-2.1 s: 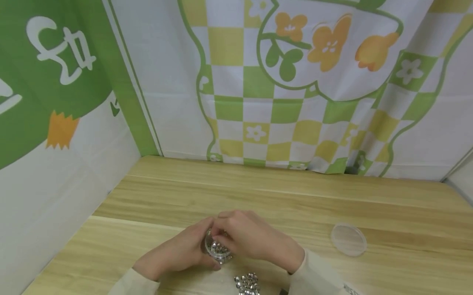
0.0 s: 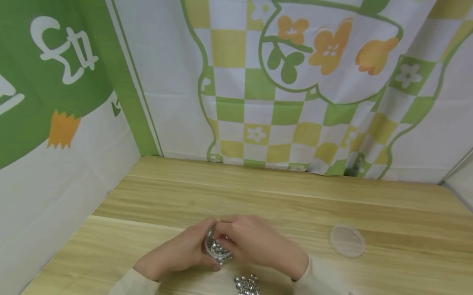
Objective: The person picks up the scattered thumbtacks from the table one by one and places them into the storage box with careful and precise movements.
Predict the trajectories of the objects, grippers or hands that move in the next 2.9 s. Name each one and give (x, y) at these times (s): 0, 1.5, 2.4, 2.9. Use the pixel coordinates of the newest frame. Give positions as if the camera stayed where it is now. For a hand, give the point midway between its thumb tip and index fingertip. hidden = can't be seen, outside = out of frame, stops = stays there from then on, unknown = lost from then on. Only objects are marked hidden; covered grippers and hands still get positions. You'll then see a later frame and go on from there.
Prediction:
right hand: (215, 240) (237, 256) (247, 273) (246, 271)

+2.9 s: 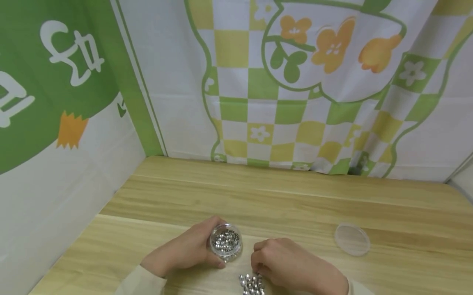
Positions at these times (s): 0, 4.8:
right hand: (250, 268) outside

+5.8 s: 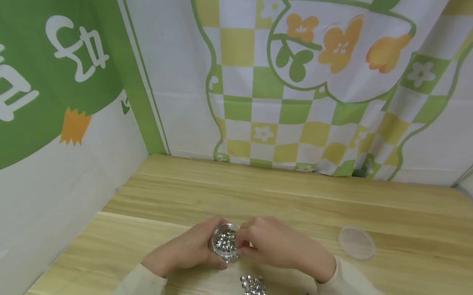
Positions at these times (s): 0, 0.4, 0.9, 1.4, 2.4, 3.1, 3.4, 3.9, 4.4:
silver thumbtack: hidden (244, 274) (245, 274) (233, 229) hidden hidden hidden hidden hidden
silver thumbtack: hidden hidden hidden hidden hidden (258, 279) (258, 275) (243, 243) (236, 236)
right hand: (234, 250) (244, 269) (245, 271) (228, 230) (236, 253) (253, 278) (252, 272) (239, 244) (234, 237)

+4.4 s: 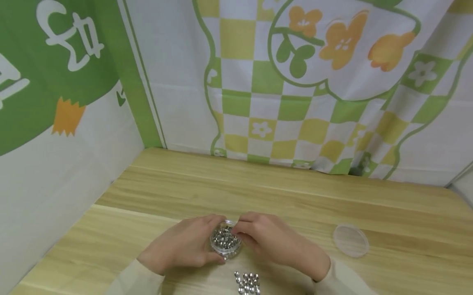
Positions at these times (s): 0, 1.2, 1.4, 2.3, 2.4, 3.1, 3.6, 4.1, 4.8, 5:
silver thumbtack: hidden (251, 272) (252, 272) (237, 230) (235, 228) hidden hidden hidden hidden hidden
silver thumbtack: hidden hidden hidden hidden hidden hidden (249, 273) (247, 273) (235, 241) (230, 234)
right hand: (230, 233) (254, 272) (254, 275) (232, 231) (230, 229) (239, 238) (246, 262) (245, 269) (231, 241) (224, 235)

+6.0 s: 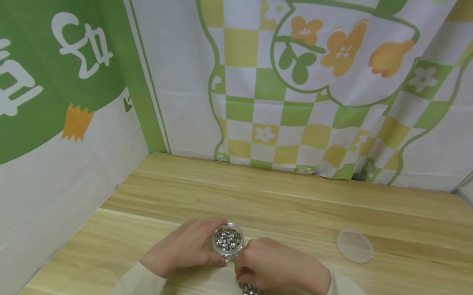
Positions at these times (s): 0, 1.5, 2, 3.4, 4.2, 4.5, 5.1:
silver thumbtack: (239, 279) (233, 236) hidden hidden hidden hidden hidden
right hand: (235, 277) (226, 234) (232, 260) (215, 233) (234, 251) (244, 275) (245, 282)

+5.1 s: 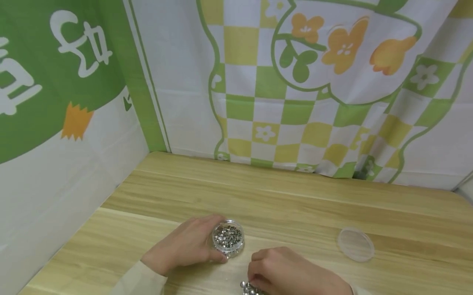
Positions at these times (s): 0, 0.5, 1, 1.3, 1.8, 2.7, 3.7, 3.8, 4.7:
silver thumbtack: (251, 282) (230, 225) (223, 221) (227, 225) hidden hidden hidden hidden hidden
right hand: (246, 281) (224, 226) (218, 220) (224, 224) (251, 260) (258, 280) (258, 281) (257, 282) (251, 276)

